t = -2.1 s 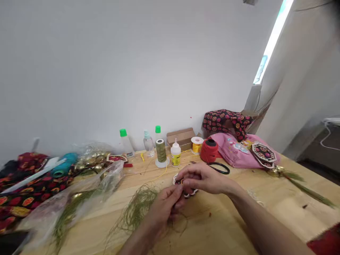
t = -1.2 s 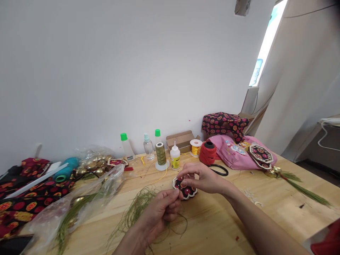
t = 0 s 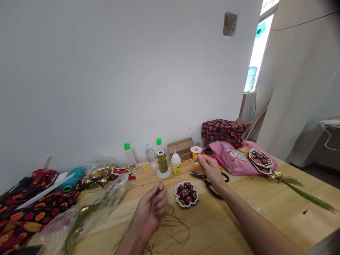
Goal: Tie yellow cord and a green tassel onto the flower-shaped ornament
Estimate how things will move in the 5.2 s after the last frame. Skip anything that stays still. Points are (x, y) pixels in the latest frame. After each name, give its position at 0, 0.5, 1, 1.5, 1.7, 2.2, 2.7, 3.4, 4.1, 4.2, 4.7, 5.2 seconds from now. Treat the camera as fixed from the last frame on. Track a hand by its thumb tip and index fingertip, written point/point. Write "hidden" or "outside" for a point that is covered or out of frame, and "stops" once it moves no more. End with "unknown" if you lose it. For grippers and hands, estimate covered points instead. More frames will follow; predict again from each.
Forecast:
green thread tassel: (159, 221) (142, 213) (142, 212) (142, 211) (143, 211) (144, 213) (143, 212) (142, 212) (144, 214) (145, 214) (142, 214) (141, 214)
thin red thread: (180, 171) (175, 182) hidden hidden hidden hidden hidden (173, 188) (174, 188) (175, 188) (175, 188) (172, 188)
left hand: (160, 185)/(160, 191) (172, 190)/(174, 200) (173, 188)/(178, 199) (175, 189)/(177, 201) (176, 190)/(180, 204) (181, 194)/(181, 182) (180, 192)/(180, 206) (169, 187)/(173, 187) (182, 196)/(184, 207) (183, 197)/(184, 207) (174, 191)/(178, 196) (172, 190)/(176, 194)
right hand: (199, 155)/(196, 163) (187, 172)/(178, 166) (179, 184)/(184, 194) (175, 193)/(172, 200) (179, 193)/(176, 195) (176, 192)/(176, 197) (178, 188)/(178, 191) (178, 188)/(178, 191) (178, 191)/(178, 193) (178, 190)/(178, 192) (178, 189)/(175, 194) (177, 189)/(173, 195)

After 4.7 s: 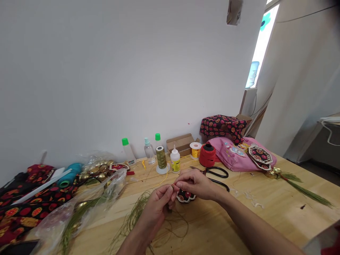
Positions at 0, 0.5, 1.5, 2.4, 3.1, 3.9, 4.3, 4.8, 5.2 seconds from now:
left hand: (173, 186)/(177, 192) (171, 186)/(175, 190) (172, 184)/(177, 188) (179, 190)/(180, 201) (176, 188)/(178, 196) (179, 190)/(180, 201) (179, 189)/(178, 200) (178, 189)/(177, 202) (178, 190)/(180, 200)
right hand: (177, 184)/(174, 190) (175, 184)/(172, 191) (175, 188)/(179, 187) (175, 180)/(179, 186) (181, 191)/(173, 191) (179, 187)/(179, 191) stops

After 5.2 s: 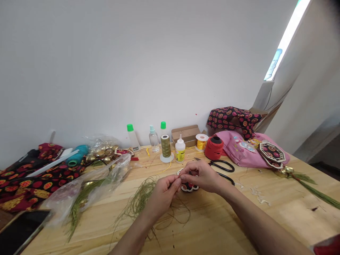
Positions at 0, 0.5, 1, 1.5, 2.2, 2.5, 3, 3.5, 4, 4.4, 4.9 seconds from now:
thin red thread: hidden hidden hidden hidden hidden hidden (182, 179) (174, 173) (178, 176) stops
left hand: (182, 178)/(183, 189) (182, 178)/(184, 187) (182, 177)/(181, 187) (181, 179)/(182, 190) (176, 174)/(175, 189) (179, 180)/(180, 193) (181, 181)/(185, 193) (174, 172)/(175, 184) (182, 186)/(186, 194) (181, 180)/(182, 193) (177, 179)/(180, 190)
right hand: (181, 177)/(180, 179) (182, 171)/(180, 173) (181, 177)/(178, 177) (182, 176)/(181, 179) (182, 181)/(182, 182) (182, 181)/(182, 184) (182, 175)/(183, 180) (182, 180)/(182, 182) (185, 181)/(184, 186) (182, 175)/(182, 181) (183, 185)/(182, 188)

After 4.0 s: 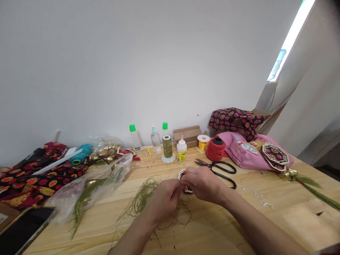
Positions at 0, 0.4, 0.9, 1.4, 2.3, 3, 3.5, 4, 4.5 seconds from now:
left hand: (183, 186)/(187, 195) (182, 181)/(183, 193) (179, 180)/(181, 191) (181, 179)/(185, 187) (184, 183)/(187, 193) (180, 183)/(185, 191) (186, 185)/(191, 188) (183, 182)/(183, 197) (180, 176)/(182, 190)
right hand: (187, 182)/(185, 187) (183, 175)/(183, 181) (184, 186)/(184, 188) (181, 174)/(181, 180) (183, 173)/(183, 177) (185, 181)/(184, 185) (183, 176)/(184, 183) (182, 179)/(182, 181) (181, 180)/(177, 179)

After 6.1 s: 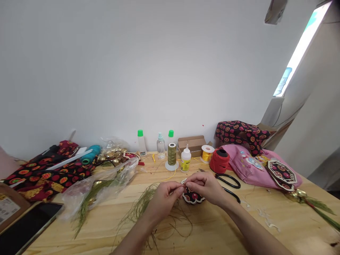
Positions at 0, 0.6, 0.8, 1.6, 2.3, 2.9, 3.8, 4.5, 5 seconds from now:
thin red thread: (185, 185) (180, 182) (182, 182) (183, 184) (188, 187) (180, 179) stops
left hand: (185, 188)/(188, 198) (181, 180)/(182, 192) (182, 183)/(185, 191) (184, 186)/(187, 188) (188, 192)/(192, 198) (179, 181)/(183, 183) (180, 180)/(182, 181) (182, 183)/(186, 181) (180, 181)/(183, 179)
right hand: (186, 183)/(185, 186) (186, 185)/(184, 189) (188, 190)/(186, 192) (186, 182)/(185, 187) (191, 179)/(190, 184) (187, 185)/(185, 190) (187, 186)/(188, 192) (181, 183)/(178, 181) (184, 181)/(179, 177)

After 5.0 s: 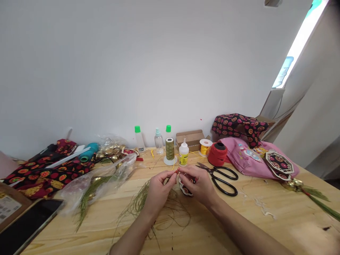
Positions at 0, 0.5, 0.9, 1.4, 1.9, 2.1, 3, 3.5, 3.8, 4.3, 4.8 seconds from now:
thin red thread: (178, 171) (179, 172) (180, 174) (180, 172) (179, 172) (178, 171) (182, 179) (181, 180) (179, 180) (179, 173) (180, 175)
left hand: (177, 175)/(180, 173) (179, 176)/(183, 178) (180, 175)/(184, 182) (180, 176)/(184, 175) (178, 174)/(180, 184) (178, 174)/(180, 183) (183, 181)/(188, 181) (182, 182)/(187, 188) (181, 181)/(185, 190) (179, 176)/(183, 176) (180, 178)/(184, 175)
right hand: (181, 175)/(176, 171) (182, 175)/(178, 176) (185, 173)/(181, 176) (183, 175)/(179, 175) (185, 173)/(183, 176) (185, 172)/(181, 170) (184, 175)/(183, 180) (184, 177)/(182, 182) (182, 179)/(182, 184) (186, 169)/(180, 167) (182, 174)/(180, 182)

